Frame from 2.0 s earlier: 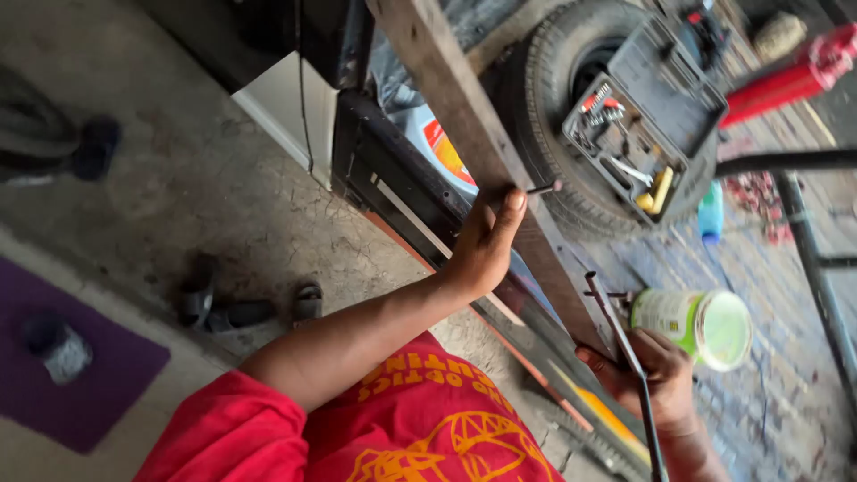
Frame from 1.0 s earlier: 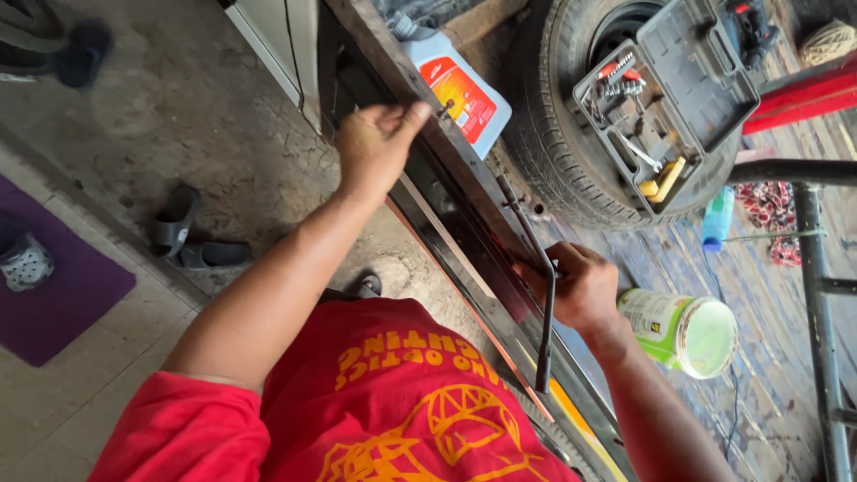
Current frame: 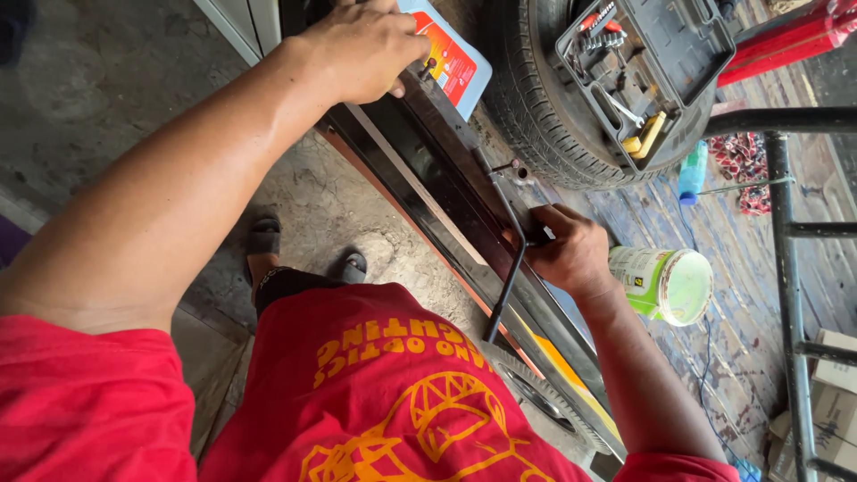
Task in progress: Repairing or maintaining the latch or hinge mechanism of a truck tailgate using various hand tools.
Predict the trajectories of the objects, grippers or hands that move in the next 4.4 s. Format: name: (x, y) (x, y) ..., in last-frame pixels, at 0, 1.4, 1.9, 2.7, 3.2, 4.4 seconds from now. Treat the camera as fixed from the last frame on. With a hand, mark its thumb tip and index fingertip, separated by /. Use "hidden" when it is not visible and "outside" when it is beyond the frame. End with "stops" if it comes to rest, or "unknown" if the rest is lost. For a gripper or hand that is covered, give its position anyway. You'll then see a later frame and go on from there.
wooden plank with bolts: (426, 104) (441, 96) (456, 109) (461, 145) (475, 138) (447, 157)
Y-shaped socket wrench: (521, 242) (543, 224) (521, 230) (490, 256) hidden (521, 302)
left hand: (403, 97)/(418, 55) (422, 96)/(447, 63) (428, 118)/(463, 78) (426, 142)/(450, 94) (416, 102)/(433, 70) (411, 127)/(437, 75)
right hand: (509, 234)/(528, 223) (536, 204)/(546, 200) (536, 222)/(549, 208) (520, 239)/(551, 237) unknown

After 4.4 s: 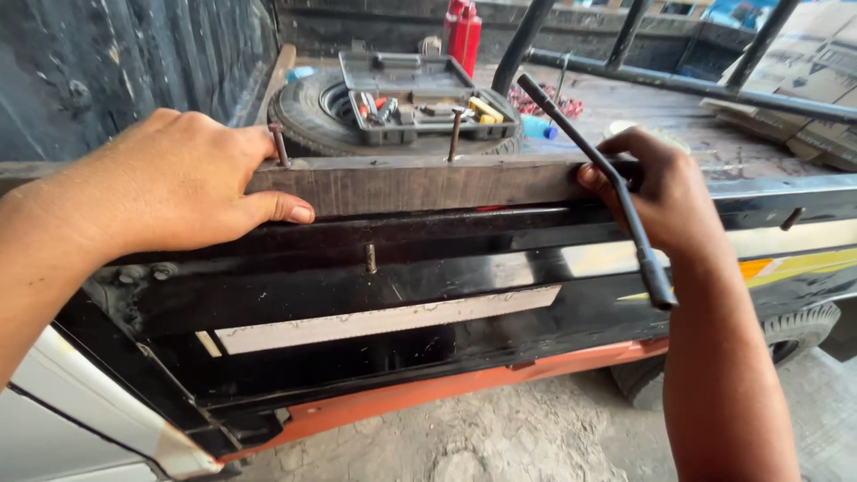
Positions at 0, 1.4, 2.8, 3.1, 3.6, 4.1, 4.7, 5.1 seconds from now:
wooden plank with bolts: (368, 186) (323, 189) (301, 56) outside outside (315, 195) stops
Y-shaped socket wrench: (616, 178) outside outside outside outside outside outside outside
left hand: (304, 218)/(262, 163) (299, 212)/(275, 192) (520, 99)/(431, 21) outside outside (445, 225)/(407, 195) (451, 228)/(416, 199) (442, 220)/(423, 200)
right hand: (582, 175)/(600, 161) outside outside outside outside outside outside outside/(462, 4)

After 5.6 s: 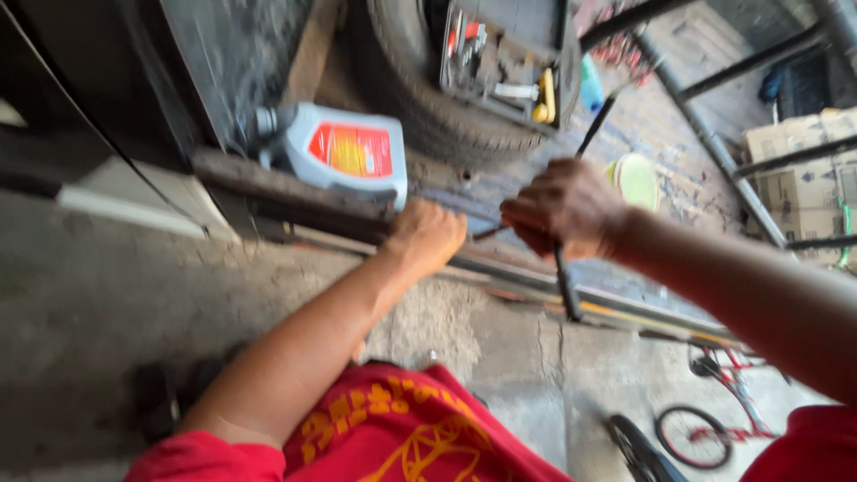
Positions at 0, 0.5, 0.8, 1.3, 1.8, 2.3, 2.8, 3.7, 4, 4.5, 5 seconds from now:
wooden plank with bolts: (382, 214) (394, 208) (388, 213) (378, 209) (380, 213) (396, 212) (554, 167) stops
Y-shaped socket wrench: (556, 214) (565, 209) (551, 205) (539, 193) (535, 195) (568, 199) (604, 188) (602, 192) (598, 196) (590, 211) (616, 192)
left hand: (446, 234)/(446, 230) (447, 246)/(448, 227) (452, 254)/(448, 225) (447, 253)/(448, 224) (447, 253)/(446, 225) (462, 263)/(460, 234) (721, 308)/(754, 247) (642, 204)/(649, 206) (596, 62)/(614, 51) (669, 101)/(651, 100) (660, 360)/(668, 311)
right hand: (521, 226)/(524, 218) (496, 237)/(515, 180) (511, 232)/(512, 172) (510, 186)/(537, 187) (511, 204)/(502, 201) (514, 114)/(484, 124) (544, 111)/(529, 135) (638, 144)/(627, 142) (666, 227)/(658, 217) (580, 274)/(589, 255) (588, 271)/(598, 245)

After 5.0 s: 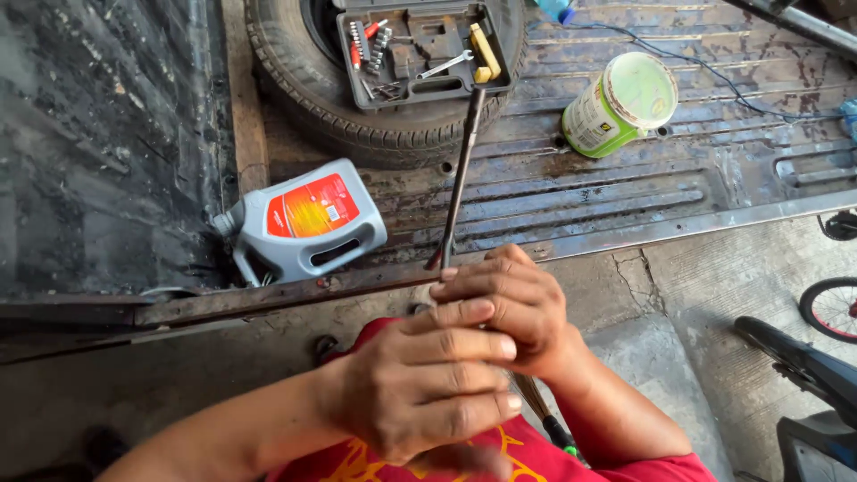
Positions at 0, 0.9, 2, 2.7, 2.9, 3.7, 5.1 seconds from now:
Y-shaped socket wrench: (447, 241) (459, 233) (453, 250) (452, 238) (461, 233) (467, 245) (445, 246)
left hand: (499, 471)/(507, 400) (328, 127)/(366, 138) (533, 448)/(531, 407) (403, 299)/(426, 292) (337, 135)/(376, 149) (512, 142)/(468, 71) (464, 86)/(454, 60)
right hand: (456, 334)/(458, 301) (628, 202)/(599, 220) (481, 340)/(477, 296) (547, 98)/(531, 121) (622, 192)/(597, 209) (542, 339)/(537, 270) (492, 394)/(465, 333)

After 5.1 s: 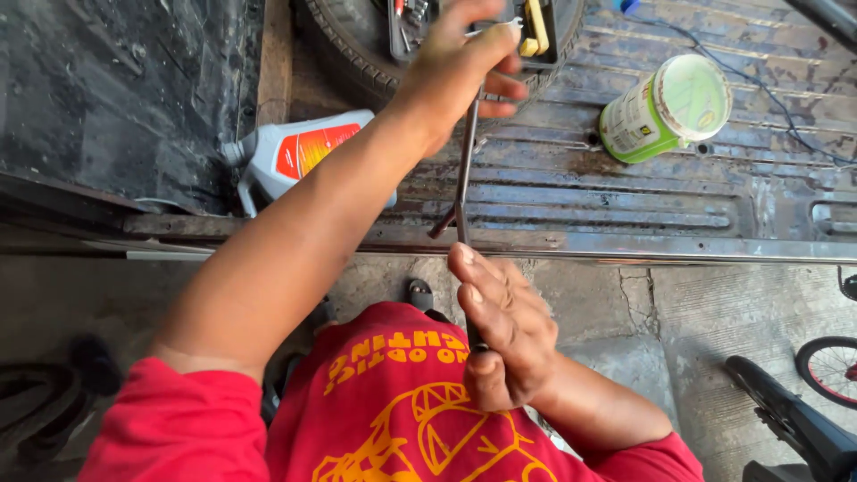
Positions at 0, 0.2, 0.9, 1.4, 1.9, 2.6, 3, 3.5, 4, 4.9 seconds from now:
Y-shaped socket wrench: (459, 206) (460, 209) (450, 216) (450, 194) (457, 222) (431, 219) (429, 172) (442, 191) (443, 219) (441, 200)
left hand: (511, 35)/(505, 7) (519, 83)/(478, 4) (500, 367)/(470, 338) outside (493, 145)/(463, 51) unknown
right hand: (481, 364)/(464, 297) (528, 349)/(513, 302) (519, 19)/(494, 60) (500, 363)/(487, 318) (566, 97)/(552, 39) (484, 34)/(462, 65) (511, 219)/(505, 219) (506, 89)/(505, 48) (451, 45)/(435, 52) (419, 333)/(421, 301)

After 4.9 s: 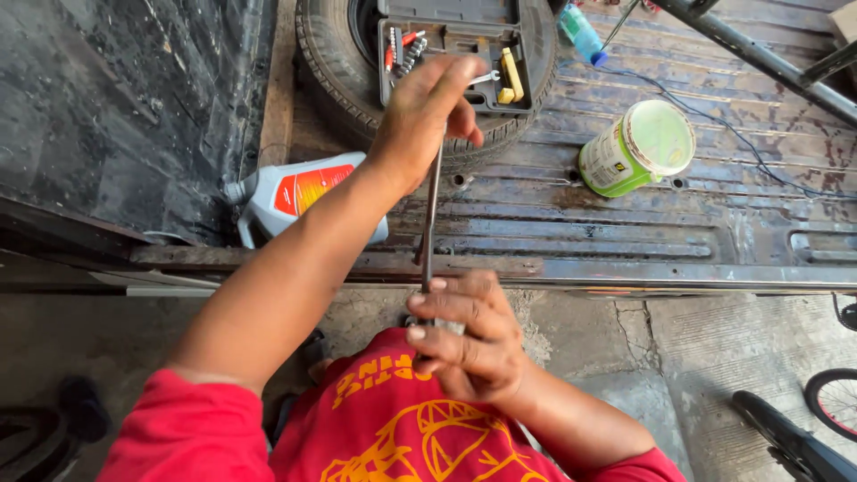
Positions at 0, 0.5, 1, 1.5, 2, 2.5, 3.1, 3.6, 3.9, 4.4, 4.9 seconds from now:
wooden plank with bolts: (359, 264) (359, 264) (359, 264) (359, 264) (359, 264) (359, 264) (359, 264) (359, 264) (313, 265) (316, 263) (325, 270)
Y-shaped socket wrench: (427, 244) (426, 231) (422, 220) (434, 225) (435, 228) (423, 233) (425, 233) (435, 230) (447, 221) (436, 219) (506, 101)
left hand: (465, 70)/(476, 70) (483, 385)/(476, 349) (342, 241)/(364, 248) (434, 86)/(393, 48) (538, 376)/(519, 326) (429, 334)/(417, 334) (424, 97)/(454, 110) (372, 167)/(392, 138) (309, 294)/(297, 244) (300, 281)/(292, 251) (301, 285)/(291, 253)
right hand: (411, 367)/(411, 336) (496, 266)/(491, 271) (529, 118)/(512, 126) (467, 297)/(485, 274) (495, 245)/(480, 226) (488, 86)/(475, 108) (475, 344)/(461, 310) (452, 239)/(420, 234) (446, 218)/(421, 222) (438, 209)/(428, 217) (497, 112)/(462, 119)

